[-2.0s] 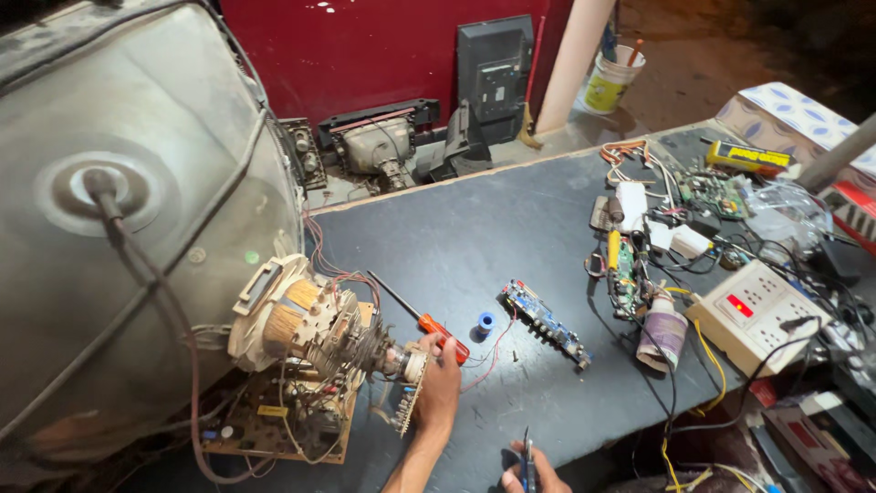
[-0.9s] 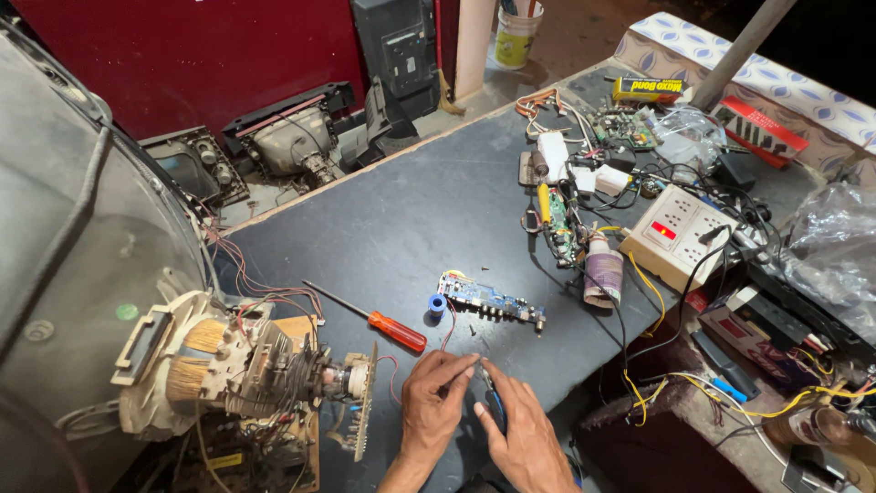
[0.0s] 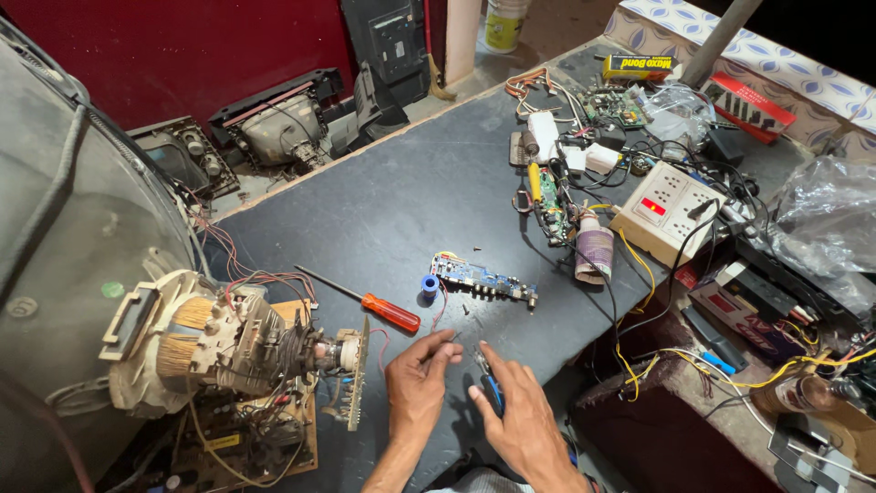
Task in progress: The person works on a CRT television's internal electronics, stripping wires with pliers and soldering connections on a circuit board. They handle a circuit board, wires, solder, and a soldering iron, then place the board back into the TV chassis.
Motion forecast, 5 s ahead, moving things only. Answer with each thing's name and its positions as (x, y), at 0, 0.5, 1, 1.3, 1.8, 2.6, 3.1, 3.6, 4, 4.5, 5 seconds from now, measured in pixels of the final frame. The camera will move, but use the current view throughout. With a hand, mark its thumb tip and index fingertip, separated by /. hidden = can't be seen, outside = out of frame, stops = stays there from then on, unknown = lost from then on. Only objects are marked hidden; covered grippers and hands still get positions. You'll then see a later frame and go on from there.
blue-handled cutting pliers: (490, 383) (482, 378) (484, 379) (485, 384) (471, 380) (453, 372) (448, 369) (458, 348) (445, 368) (429, 378) (432, 379)
thin red and black wire lead: (433, 331) (433, 336) (432, 335) (430, 341) (427, 349) (398, 345) (396, 348) (393, 356) (389, 359) stops
long blue circuit board: (483, 279) (483, 279) (483, 279) (483, 279) (483, 279) (483, 279) (483, 279) (464, 278) (459, 296) stops
left hand: (449, 347)/(452, 332) (454, 353)/(460, 336) (457, 356)/(460, 336) (466, 371)/(457, 365) (464, 377)/(424, 390) (404, 351)/(404, 376) (410, 353)/(404, 381) (422, 355)/(390, 393) (408, 372)/(388, 400) (407, 383)/(391, 405) (413, 384)/(394, 403)
right hand: (476, 392)/(486, 342) (469, 390)/(480, 338) (474, 390)/(477, 344) (478, 394)/(477, 358) (463, 400)/(454, 385) (440, 392)/(432, 349) (436, 386)/(427, 351) (439, 334)/(438, 338) (430, 386)/(424, 352) (421, 400)/(405, 363) (424, 401)/(407, 367)

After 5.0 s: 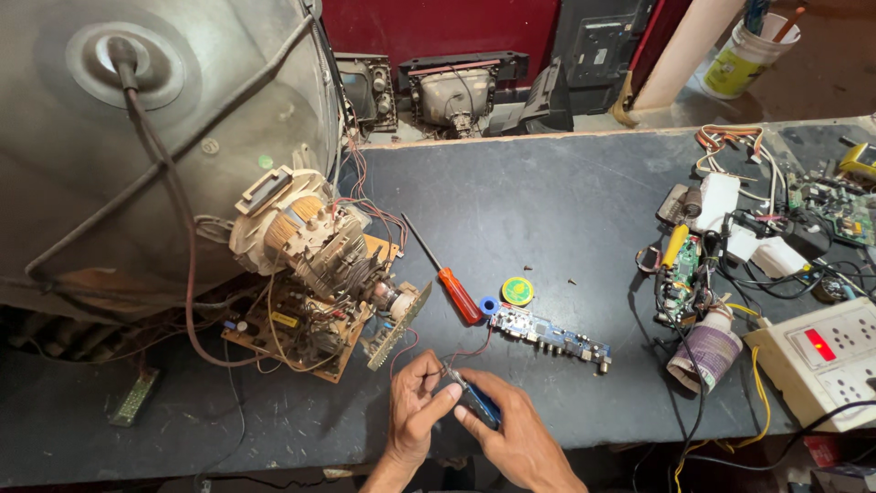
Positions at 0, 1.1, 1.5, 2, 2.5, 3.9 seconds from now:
blue-handled cutting pliers: (472, 397) (480, 407) (481, 408) (485, 408) (522, 381) (483, 411)
thin red and black wire lead: (441, 359) (429, 367) (430, 370) (434, 372) (424, 371) (421, 379)
left hand: (453, 390)/(427, 394) (444, 394)/(416, 396) (443, 402)/(418, 399) (466, 403)/(421, 402) (463, 377)/(414, 398) (470, 404)/(447, 397)
right hand: (454, 412)/(456, 371) (458, 422)/(460, 372) (458, 423)/(458, 373) (467, 425)/(467, 394) (504, 361)/(501, 365) (469, 428)/(459, 386)

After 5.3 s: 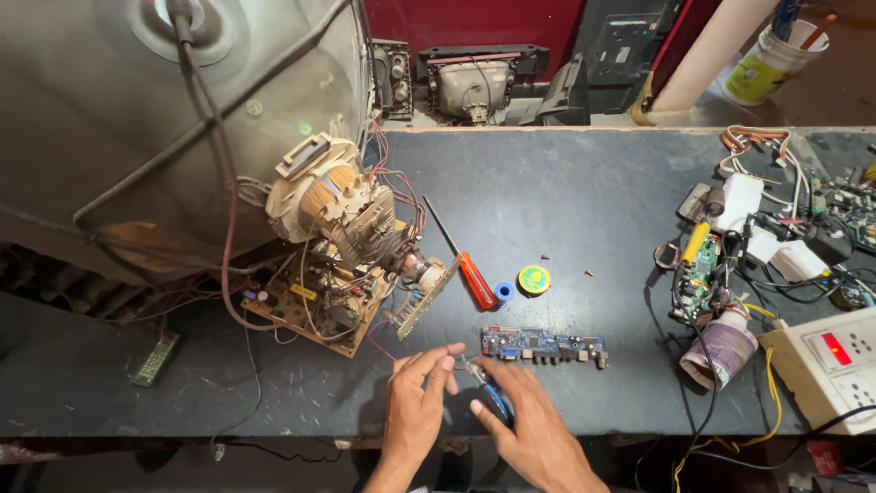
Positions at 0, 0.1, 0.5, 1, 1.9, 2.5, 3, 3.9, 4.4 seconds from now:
blue-handled cutting pliers: (491, 392) (491, 387) (491, 384) (477, 391) (498, 386) (491, 385) (485, 381) (534, 362) (446, 427)
thin red and black wire lead: (435, 363) (434, 362) (431, 363) (434, 364) (433, 359) (429, 368) (432, 355) (421, 367) (410, 355)
left hand: (449, 357)/(461, 347) (453, 359)/(462, 346) (458, 364)/(465, 351) (472, 383)/(429, 392) (440, 358)/(452, 346) (451, 367)/(459, 357) (485, 377)/(440, 375) (469, 364)/(422, 384) (421, 346)/(426, 359)
right hand: (474, 406)/(480, 356) (479, 403)/(485, 350) (485, 397)/(486, 343) (468, 413)/(465, 400) (480, 396)/(491, 348) (485, 399)/(481, 350) (474, 398)/(476, 390) (512, 357)/(517, 352) (446, 458)/(417, 425)

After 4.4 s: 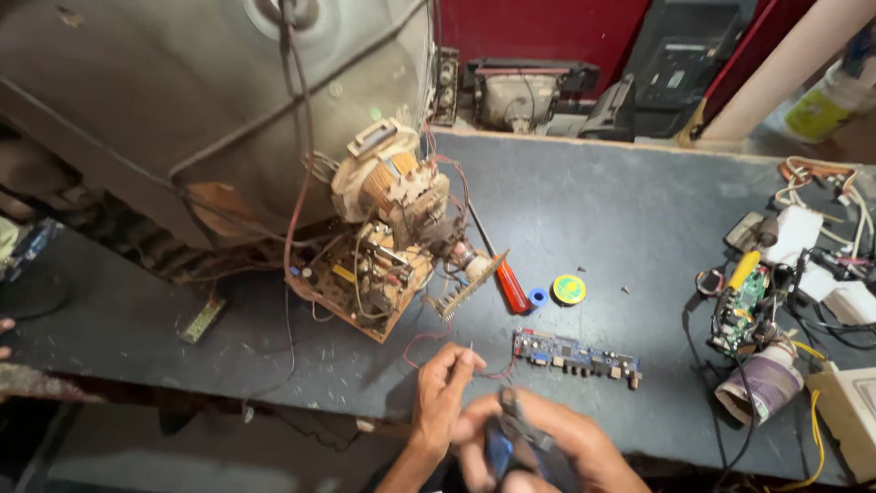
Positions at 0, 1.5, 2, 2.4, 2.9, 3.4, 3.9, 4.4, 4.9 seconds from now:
blue-handled cutting pliers: (506, 441) (505, 388) (507, 401) (548, 394) (532, 394) (515, 415) (519, 414) (525, 412) (507, 409)
thin red and black wire lead: (463, 363) (458, 353) (463, 363) (462, 372) (469, 374) (463, 376) (459, 381) (464, 380) (469, 391)
left hand: (474, 355)/(477, 368) (477, 370)/(490, 359) (504, 400)/(461, 392) (501, 380)/(453, 392) (471, 371)/(477, 387) (475, 375)/(488, 364) (481, 385)/(489, 363) (473, 372)/(473, 365) (468, 369)/(482, 365)
right hand: (508, 471)/(476, 434) (501, 407)/(507, 368) (491, 419)/(494, 409) (521, 394)/(528, 387) (508, 404)/(511, 378) (499, 425)/(506, 374) (521, 427)/(517, 365) (522, 427)/(519, 372) (501, 427)/(495, 383)

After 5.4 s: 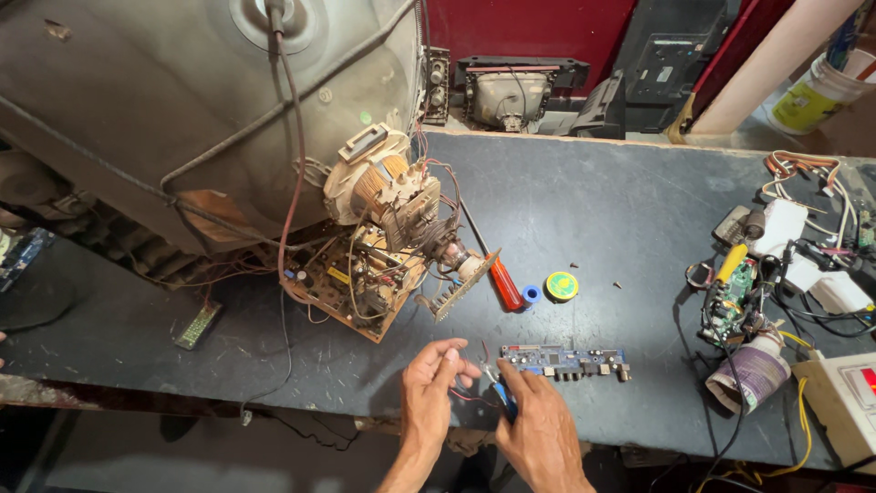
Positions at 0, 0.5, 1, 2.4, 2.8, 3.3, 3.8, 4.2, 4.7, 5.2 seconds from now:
blue-handled cutting pliers: (502, 393) (487, 385) (488, 383) (484, 382) (486, 382) (485, 382) (480, 381) (482, 381) (487, 382) (506, 385)
left hand: (454, 351)/(466, 344) (459, 354)/(473, 344) (461, 355)/(473, 345) (459, 352)/(472, 342) (460, 352)/(473, 341) (460, 352)/(473, 343) (459, 351)/(472, 342) (462, 353)/(472, 341) (480, 374)/(464, 372) (485, 369)/(443, 376)
right hand: (504, 413)/(501, 353) (492, 405)/(490, 349) (494, 403)/(488, 350) (484, 398)/(487, 347) (484, 397)/(486, 348) (485, 397)/(485, 351) (478, 392)/(486, 346) (479, 393)/(487, 345) (470, 401)/(470, 377) (486, 382)/(484, 366)

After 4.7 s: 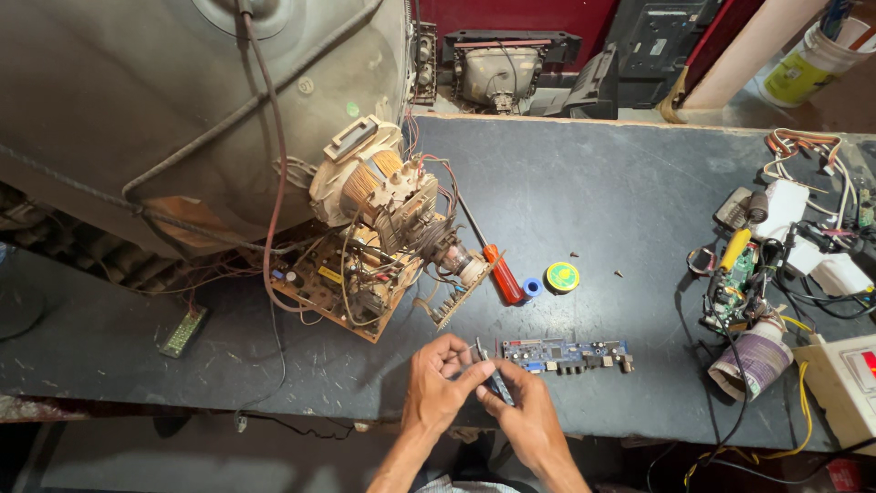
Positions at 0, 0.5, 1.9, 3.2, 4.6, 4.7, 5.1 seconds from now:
blue-handled cutting pliers: (495, 375) (516, 378) (619, 326) stops
thin red and black wire lead: (465, 362) (467, 355) (465, 389) (457, 385) (465, 395) (464, 398) (506, 387)
left hand: (488, 366)/(471, 365) (492, 361)/(449, 369) (467, 403)/(473, 388) (453, 393)/(464, 392) (472, 412)/(477, 397) (481, 413)/(482, 395) (510, 395)/(519, 390)
right hand: (478, 393)/(476, 369) (494, 374)/(490, 357) (495, 392)/(484, 374) (482, 391)/(470, 378) (503, 409)/(479, 387) (507, 415)/(480, 392) (570, 410)/(532, 379)

